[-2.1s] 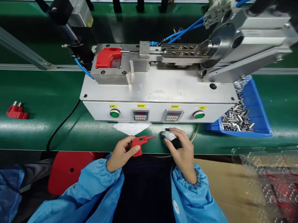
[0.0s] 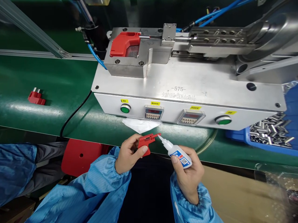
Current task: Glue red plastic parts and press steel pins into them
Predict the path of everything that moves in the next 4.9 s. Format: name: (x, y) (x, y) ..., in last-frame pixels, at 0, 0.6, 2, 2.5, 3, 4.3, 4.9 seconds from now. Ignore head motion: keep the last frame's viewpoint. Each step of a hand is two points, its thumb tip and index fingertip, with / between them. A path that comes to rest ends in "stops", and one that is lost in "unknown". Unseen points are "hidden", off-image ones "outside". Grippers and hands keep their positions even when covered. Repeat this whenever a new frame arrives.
white glue bottle: (179, 155) (177, 154) (180, 155) (184, 158) (184, 156) (185, 140) (185, 140)
left hand: (148, 145)/(147, 143) (146, 144)/(146, 138) (148, 144)/(147, 142) (149, 142)/(148, 144) (148, 139)/(150, 144) (146, 142)/(145, 138) (147, 142)/(148, 138)
right hand: (171, 152)/(171, 150) (171, 151)/(172, 149) (175, 151)/(175, 149) (176, 152)/(176, 150) (176, 151)/(176, 149) (205, 177)/(204, 165) (275, 132)/(272, 138)

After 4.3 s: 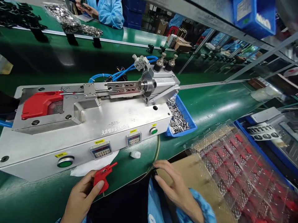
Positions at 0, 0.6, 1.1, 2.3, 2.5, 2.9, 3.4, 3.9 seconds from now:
red plastic part: (102, 177) (105, 173) (108, 173) (113, 161) (112, 162) (112, 161) (113, 161) (110, 162)
red plastic part: (40, 104) (40, 104) (40, 104) (40, 104) (40, 104) (33, 93) (23, 81) (112, 116)
steel pins: hidden hidden (187, 120) (74, 85) (64, 82) hidden hidden hidden
left hand: (103, 177)/(104, 171) (106, 175)/(108, 169) (108, 175)/(111, 171) (113, 167)/(114, 163) (113, 168)/(113, 163) (113, 166)/(113, 162) (113, 168)/(114, 162) (110, 168)/(114, 153)
right hand: (156, 174)/(153, 165) (176, 122)/(177, 125) (187, 119)/(183, 121) (75, 84)/(72, 86) (70, 80)/(70, 85) (60, 87)/(57, 87) (48, 70)/(49, 73) (122, 108)/(121, 109)

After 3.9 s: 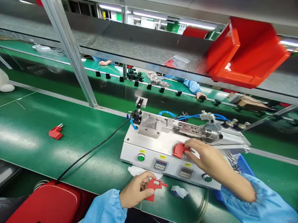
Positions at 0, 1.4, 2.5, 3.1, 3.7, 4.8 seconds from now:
red plastic part: (153, 187) (151, 126) stops
red plastic part: (180, 150) (184, 156) (184, 156) (184, 156) (184, 156) (196, 215)
left hand: (156, 192)/(156, 181) (146, 140)/(146, 142) (135, 174)/(141, 171) (158, 214)/(159, 214) (177, 187)/(183, 177) (179, 208)/(178, 216)

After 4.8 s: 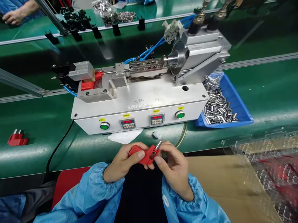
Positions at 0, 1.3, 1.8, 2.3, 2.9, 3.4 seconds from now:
red plastic part: (143, 155) (142, 152) (140, 155) (125, 151) (128, 152) (130, 151)
left hand: (146, 149)/(151, 154) (136, 145)/(156, 154) (149, 174)/(146, 149) (135, 157)/(135, 147) (139, 155)/(142, 147) (140, 153)/(143, 145)
right hand: (155, 152)/(155, 150) (156, 152)/(154, 149) (156, 153)/(152, 148) (146, 150)/(144, 149) (146, 150)/(146, 155) (151, 148)/(148, 160)

